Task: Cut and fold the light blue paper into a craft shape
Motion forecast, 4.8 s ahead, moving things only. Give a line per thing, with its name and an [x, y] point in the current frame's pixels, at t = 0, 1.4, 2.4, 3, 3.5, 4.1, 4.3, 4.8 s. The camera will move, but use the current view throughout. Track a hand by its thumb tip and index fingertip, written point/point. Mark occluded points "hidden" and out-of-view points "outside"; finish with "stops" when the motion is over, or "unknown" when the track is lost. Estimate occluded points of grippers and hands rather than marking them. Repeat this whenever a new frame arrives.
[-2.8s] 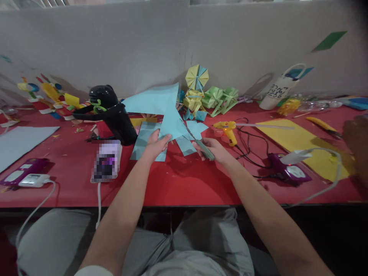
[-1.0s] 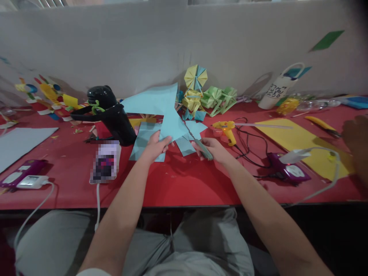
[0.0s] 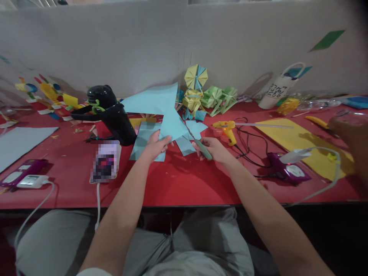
light blue folded paper: [172, 125] [172, 126] [173, 126] [173, 126] [174, 127] [174, 127] [174, 127] [168, 140]
gray-green handled scissors: [196, 141] [196, 142] [196, 142] [197, 141] [197, 141] [196, 141] [196, 142] [192, 148]
right hand: [192, 145]/[199, 150] [191, 146]/[200, 149] [191, 145]/[200, 149] [191, 143]/[199, 148] [192, 143]/[199, 149] [191, 144]/[199, 148] [191, 145]/[199, 148] [188, 153]/[198, 153]

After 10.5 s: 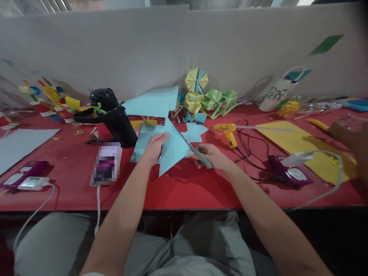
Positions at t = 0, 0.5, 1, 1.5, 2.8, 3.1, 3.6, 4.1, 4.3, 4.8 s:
light blue folded paper: [173, 147] [173, 147] [173, 147] [173, 148] [173, 156] [175, 157] stops

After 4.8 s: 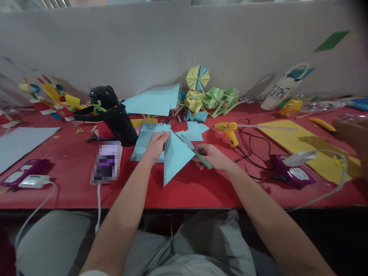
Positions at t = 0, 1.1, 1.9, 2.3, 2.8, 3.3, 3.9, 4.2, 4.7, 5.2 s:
light blue folded paper: [177, 156] [177, 157] [179, 159] [179, 159] [179, 160] [178, 158] [188, 136] [190, 136] [185, 130] [188, 137]
gray-green handled scissors: [194, 153] [194, 153] [194, 152] [194, 152] [199, 142] [201, 140] hidden hidden hidden hidden
left hand: [170, 132]/[168, 138] [172, 134]/[170, 139] [175, 135]/[173, 142] [175, 135]/[172, 142] [176, 135]/[172, 144] [175, 134]/[167, 144] [187, 147]/[178, 128] [191, 156]/[185, 132] [176, 136]/[174, 139] [174, 136]/[175, 132]
right hand: [189, 158]/[196, 157] [193, 160]/[196, 157] [193, 158]/[195, 156] [191, 157]/[195, 156] [194, 145]/[200, 147] [205, 145]/[204, 142] [193, 142]/[198, 152] [195, 140]/[203, 149] [196, 139]/[201, 149] [199, 139]/[198, 138]

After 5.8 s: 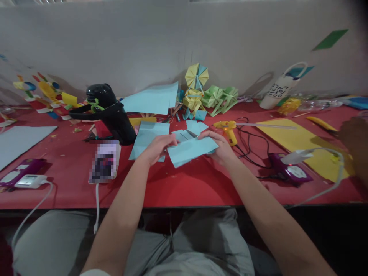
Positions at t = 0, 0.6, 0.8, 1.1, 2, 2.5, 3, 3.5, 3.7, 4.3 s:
light blue folded paper: [191, 150] [184, 148] [186, 151] [184, 162] [186, 158] [186, 157] [186, 158] [186, 161] stops
left hand: [177, 138]/[176, 145] [186, 145]/[183, 142] [190, 148]/[189, 145] [188, 144]/[186, 145] [188, 144]/[182, 138] [188, 143]/[180, 138] [185, 142]/[180, 137] [187, 145]/[185, 138] stops
right hand: [203, 140]/[200, 139] [195, 138]/[194, 143] [192, 142]/[193, 147] [188, 149]/[187, 152] [188, 148]/[186, 152] [186, 149]/[188, 154] [185, 151]/[186, 155] [187, 145]/[196, 152] [189, 143]/[197, 151] [190, 142]/[195, 149]

